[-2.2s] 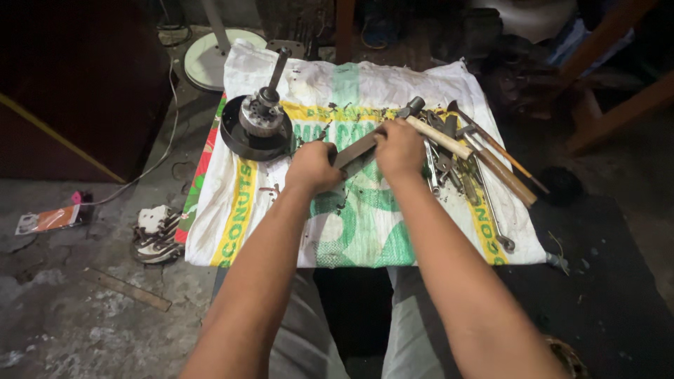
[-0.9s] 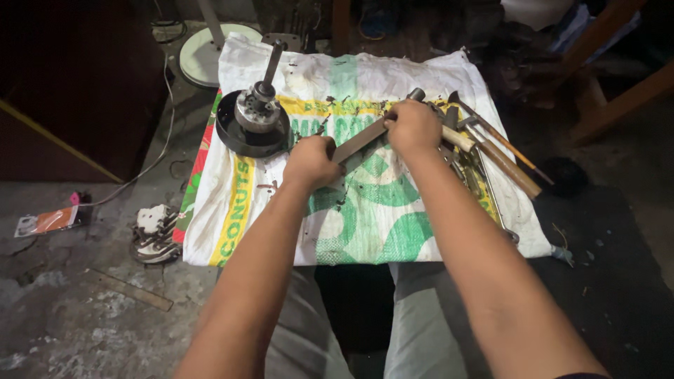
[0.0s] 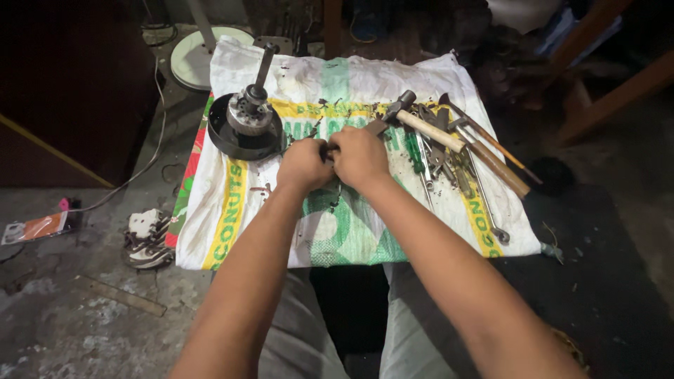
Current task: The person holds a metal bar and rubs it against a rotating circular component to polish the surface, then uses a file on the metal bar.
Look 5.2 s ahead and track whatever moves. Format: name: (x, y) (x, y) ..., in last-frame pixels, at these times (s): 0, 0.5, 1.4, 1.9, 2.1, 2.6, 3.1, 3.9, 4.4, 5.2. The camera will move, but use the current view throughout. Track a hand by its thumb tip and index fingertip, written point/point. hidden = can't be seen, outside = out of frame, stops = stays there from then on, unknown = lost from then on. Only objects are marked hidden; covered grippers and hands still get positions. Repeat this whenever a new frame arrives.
flat dark metal bar: (331, 154) (339, 155) (330, 157) (337, 158) (349, 150) (350, 150) (333, 158) (354, 150) (368, 135) (356, 148)
left hand: (336, 160)/(330, 152) (340, 174)/(328, 161) (338, 161)/(327, 155) (345, 178)/(324, 164) (346, 178)/(325, 163) (347, 179)/(326, 162) (338, 161)/(326, 156) (346, 182)/(324, 167) (330, 164)/(325, 157) (348, 171)/(324, 164)
right hand: (334, 151)/(336, 146) (345, 149)/(347, 145) (338, 149)/(342, 143) (344, 150)/(347, 146) (362, 137)/(365, 135) (364, 132)/(368, 129) (337, 155)/(341, 151) (376, 124)/(381, 122) (328, 163)/(330, 160) (379, 133)/(381, 131)

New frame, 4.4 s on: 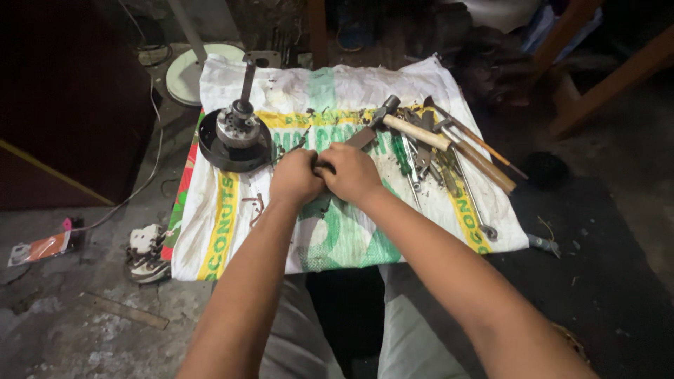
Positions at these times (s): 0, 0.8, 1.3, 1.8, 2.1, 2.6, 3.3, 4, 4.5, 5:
flat dark metal bar: (356, 142) (346, 155) (345, 148) (340, 151) (342, 166) (345, 159) (342, 156) stops
small sandpaper strip: hidden (376, 137) (374, 132) (376, 130) (369, 137) (369, 140) (364, 132) (362, 132) (364, 136) (359, 131)
left hand: (321, 172)/(316, 166) (338, 178)/(315, 173) (340, 173)/(321, 162) (325, 169)/(302, 172) (331, 191)/(312, 182) (347, 185)/(322, 179) (341, 180)/(316, 180) stops
right hand: (318, 172)/(321, 168) (367, 140)/(370, 137) (370, 139)/(372, 137) (371, 136)/(371, 136) (367, 139)/(371, 134) (365, 143)/(370, 137) (359, 139)/(365, 132) (356, 138)/(359, 132) (358, 139)/(363, 134) (357, 138)/(356, 133)

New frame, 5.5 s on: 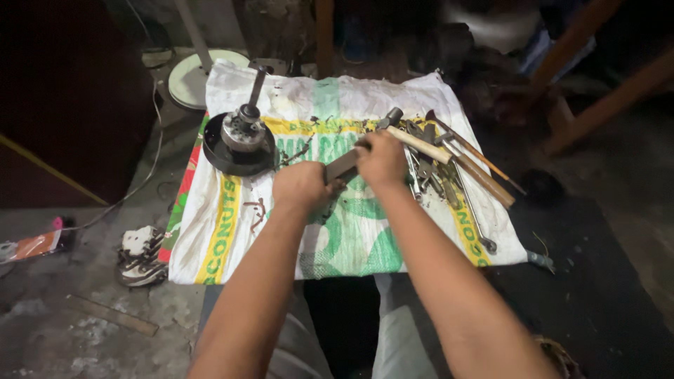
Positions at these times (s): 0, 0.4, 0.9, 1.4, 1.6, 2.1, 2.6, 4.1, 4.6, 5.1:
right hand: (354, 151)/(356, 145) (365, 152)/(368, 145) (353, 155)/(356, 150) (345, 168)/(346, 162) (374, 150)/(378, 142) (369, 151)/(370, 145) (361, 151)/(363, 144) (347, 164)/(348, 159) (350, 160)/(353, 155) (338, 164)/(338, 159)

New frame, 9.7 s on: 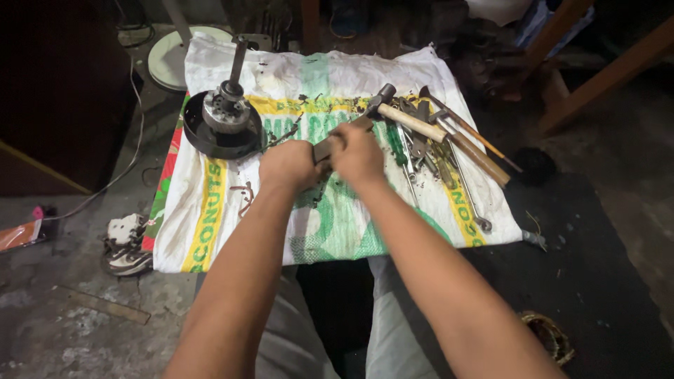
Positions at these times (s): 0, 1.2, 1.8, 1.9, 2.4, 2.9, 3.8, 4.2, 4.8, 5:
flat dark metal bar: (325, 148) (331, 144) (336, 138) (335, 139) (332, 142) (321, 148) (318, 155) (316, 155) (322, 156) (336, 145)
right hand: (332, 139)/(332, 135) (343, 143)/(343, 136) (356, 130)/(356, 124) (345, 135)/(345, 126) (351, 132)/(347, 126) (336, 146)/(329, 145) (324, 145)/(320, 142) (327, 141)/(321, 138) (329, 144)/(326, 141) (348, 128)/(350, 124)

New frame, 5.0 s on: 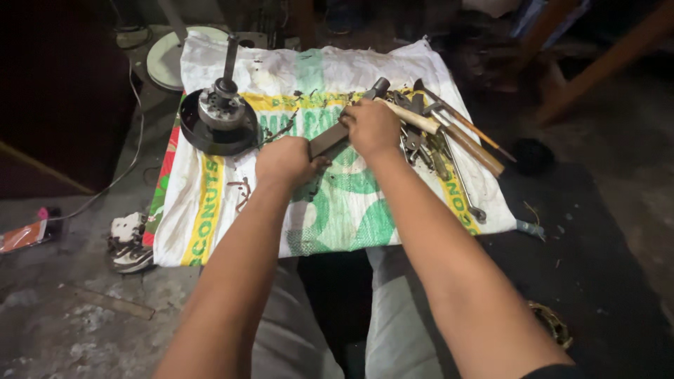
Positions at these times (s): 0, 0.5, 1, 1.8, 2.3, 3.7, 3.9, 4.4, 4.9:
small sandpaper strip: hidden (343, 132) (347, 125) (369, 115) (360, 115) (343, 119) (341, 118) stops
left hand: (327, 165)/(301, 163) (329, 162)/(302, 161) (321, 148)/(304, 152) (321, 149)/(309, 148) (311, 156)/(330, 128) (323, 158)/(328, 143) (323, 158)/(329, 143) (322, 157)/(327, 136) (320, 164)/(304, 131)
right hand: (342, 120)/(344, 116) (333, 131)/(333, 121) (353, 127)/(350, 118) (370, 118)/(367, 110) (357, 123)/(355, 112) (339, 129)/(339, 126) (337, 131)/(338, 129) (335, 127)/(336, 126) (343, 130)/(345, 118)

